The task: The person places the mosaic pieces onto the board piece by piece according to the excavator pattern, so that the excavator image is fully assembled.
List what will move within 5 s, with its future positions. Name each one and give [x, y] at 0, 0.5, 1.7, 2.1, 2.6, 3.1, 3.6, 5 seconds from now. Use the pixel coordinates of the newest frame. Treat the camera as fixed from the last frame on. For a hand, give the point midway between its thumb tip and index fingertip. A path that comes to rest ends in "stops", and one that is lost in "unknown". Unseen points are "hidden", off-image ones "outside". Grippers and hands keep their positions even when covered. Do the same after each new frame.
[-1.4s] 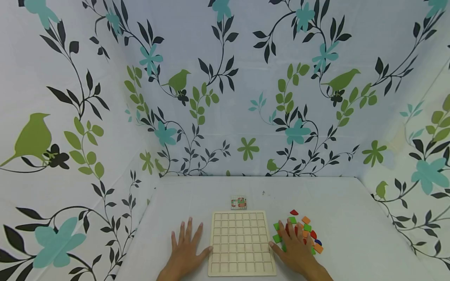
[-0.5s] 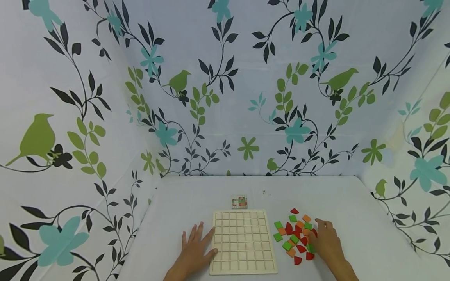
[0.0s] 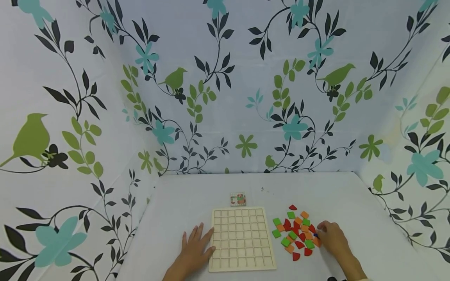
small blue mosaic piece: [316, 235] [316, 233] [320, 233] [321, 232] [321, 232] [320, 228] [311, 218] [264, 224]
right hand: [314, 230] [313, 231] [314, 232] [314, 232] [317, 233] [314, 229] [303, 220] [257, 226]

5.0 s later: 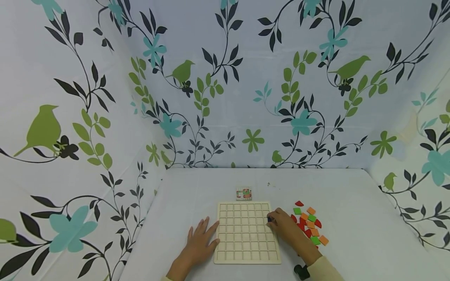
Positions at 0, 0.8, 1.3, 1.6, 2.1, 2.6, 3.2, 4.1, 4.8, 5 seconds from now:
right hand: [263, 221] [263, 221] [261, 220] [262, 220] [261, 219] [262, 220] [263, 219] [277, 211] [309, 210] [304, 208]

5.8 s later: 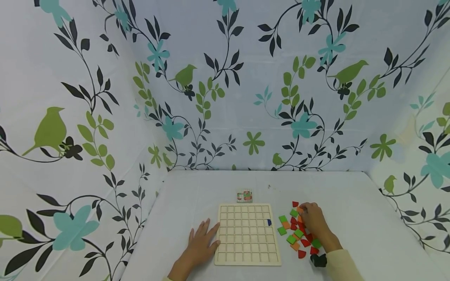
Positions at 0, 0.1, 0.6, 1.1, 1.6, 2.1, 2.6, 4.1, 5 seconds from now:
orange square mosaic piece: [301, 210] [300, 211] [292, 215] [270, 228] stops
red quarter-circle mosaic piece: [295, 204] [295, 204] [295, 204] [295, 204] [295, 204] [295, 204] [295, 204] [294, 205] [288, 211]
right hand: [295, 209] [296, 210] [287, 215] [265, 229] [264, 230] [264, 231] [264, 231] [289, 204] [282, 213]

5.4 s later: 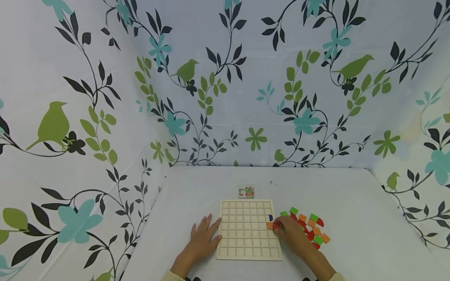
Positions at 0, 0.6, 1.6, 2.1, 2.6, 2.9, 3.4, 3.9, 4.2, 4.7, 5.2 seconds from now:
red quarter-circle mosaic piece: [276, 226] [271, 233] stops
red quarter-circle mosaic piece: [294, 217] [294, 217] [294, 217] [294, 216] [292, 213] [292, 213] [292, 211] [291, 210] [291, 208] [291, 211] [288, 209]
right hand: [270, 226] [265, 235] [268, 233] [288, 218] [285, 215] [286, 214] [286, 212] [285, 211] [283, 210] [288, 211] [282, 210]

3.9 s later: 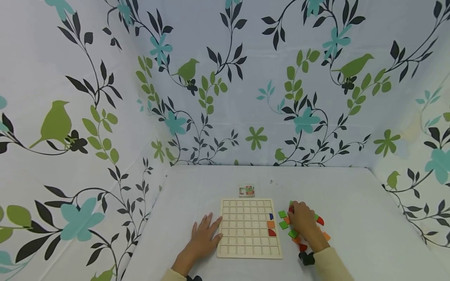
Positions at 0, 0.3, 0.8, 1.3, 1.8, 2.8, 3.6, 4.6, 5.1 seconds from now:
red quarter-circle mosaic piece: [291, 209] [292, 207] [292, 210] [288, 208] [288, 211] [273, 240] stops
right hand: [285, 210] [284, 209] [288, 210] [282, 209] [281, 212] [266, 242] [265, 243] [292, 221] [288, 217]

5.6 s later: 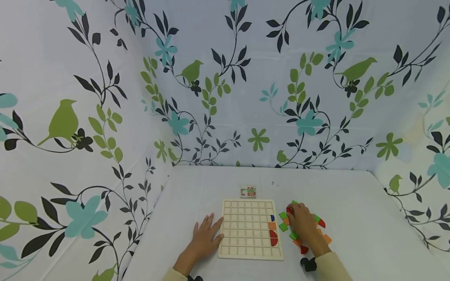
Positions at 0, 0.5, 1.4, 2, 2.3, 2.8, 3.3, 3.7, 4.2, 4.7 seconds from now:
red quarter-circle mosaic piece: [290, 210] [283, 204] [266, 209] [263, 210] stops
green square mosaic piece: [295, 202] [295, 202] [295, 202] [295, 202] [294, 203] [292, 204] [290, 207] [289, 212] [283, 210] [263, 218]
right hand: [283, 210] [278, 204] [259, 211] [257, 213] [270, 204] [286, 203] [285, 205] [283, 211] [276, 209] [257, 219]

